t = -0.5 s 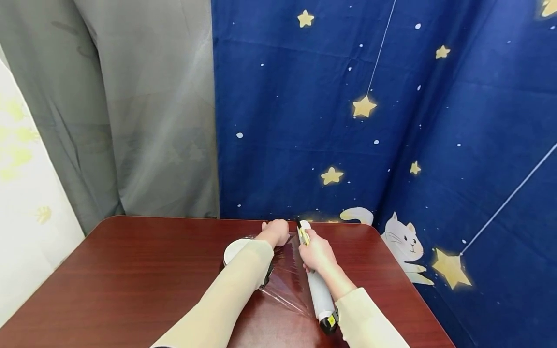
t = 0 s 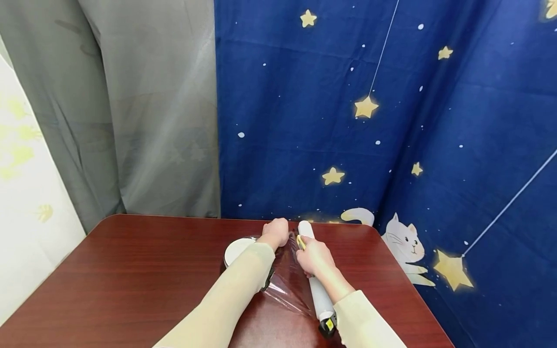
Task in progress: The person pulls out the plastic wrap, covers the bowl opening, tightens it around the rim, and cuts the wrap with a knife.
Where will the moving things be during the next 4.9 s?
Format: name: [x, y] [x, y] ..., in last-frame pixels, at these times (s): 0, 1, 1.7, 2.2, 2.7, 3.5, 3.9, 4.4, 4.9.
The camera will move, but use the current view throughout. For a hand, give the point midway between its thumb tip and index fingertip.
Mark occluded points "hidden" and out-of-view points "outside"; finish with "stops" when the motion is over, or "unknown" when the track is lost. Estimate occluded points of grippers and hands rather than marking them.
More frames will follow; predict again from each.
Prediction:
pale yellow utility knife: [301, 244] [298, 243] [300, 239] [302, 242] [295, 241] [297, 246] [298, 244] [297, 246] [300, 257]
right hand: [296, 244] [294, 247] [296, 245] [296, 243] [290, 246] [294, 253] [295, 250] [295, 254] [298, 265]

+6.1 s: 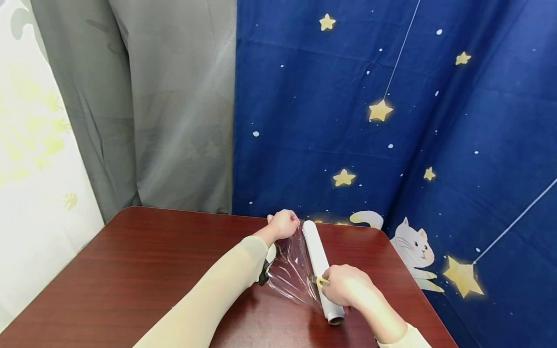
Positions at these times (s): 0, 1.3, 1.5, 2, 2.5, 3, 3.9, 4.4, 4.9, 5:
pale yellow utility knife: [324, 282] [340, 329] [342, 324] [343, 304] [328, 273] [331, 258] [342, 255] [359, 259] [360, 269] [359, 271]
left hand: [293, 225] [289, 220] [289, 219] [282, 215] [259, 215] [242, 221] [230, 237] [228, 244] stops
right hand: [321, 288] [340, 338] [344, 333] [339, 313] [326, 285] [329, 268] [338, 251] [355, 256] [359, 269] [359, 271]

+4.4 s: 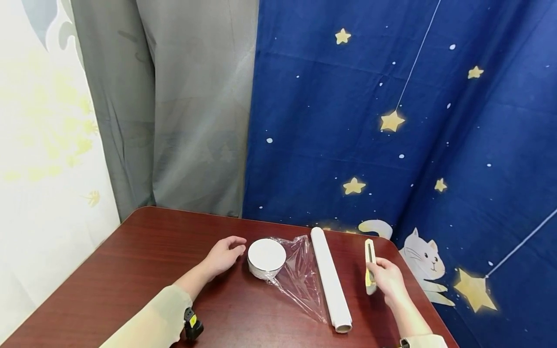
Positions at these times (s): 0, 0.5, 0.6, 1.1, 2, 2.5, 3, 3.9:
pale yellow utility knife: [370, 265] [370, 276] stops
clear plastic wrap sheet: [298, 275] [298, 275] [298, 275] [298, 275] [297, 276] [295, 284] [293, 285] [294, 289]
left hand: [239, 246] [241, 248] [241, 249] [244, 255] [254, 260] stops
right hand: [364, 263] [367, 277] [368, 278] [352, 258] [281, 263] [275, 267] [270, 268] [272, 275]

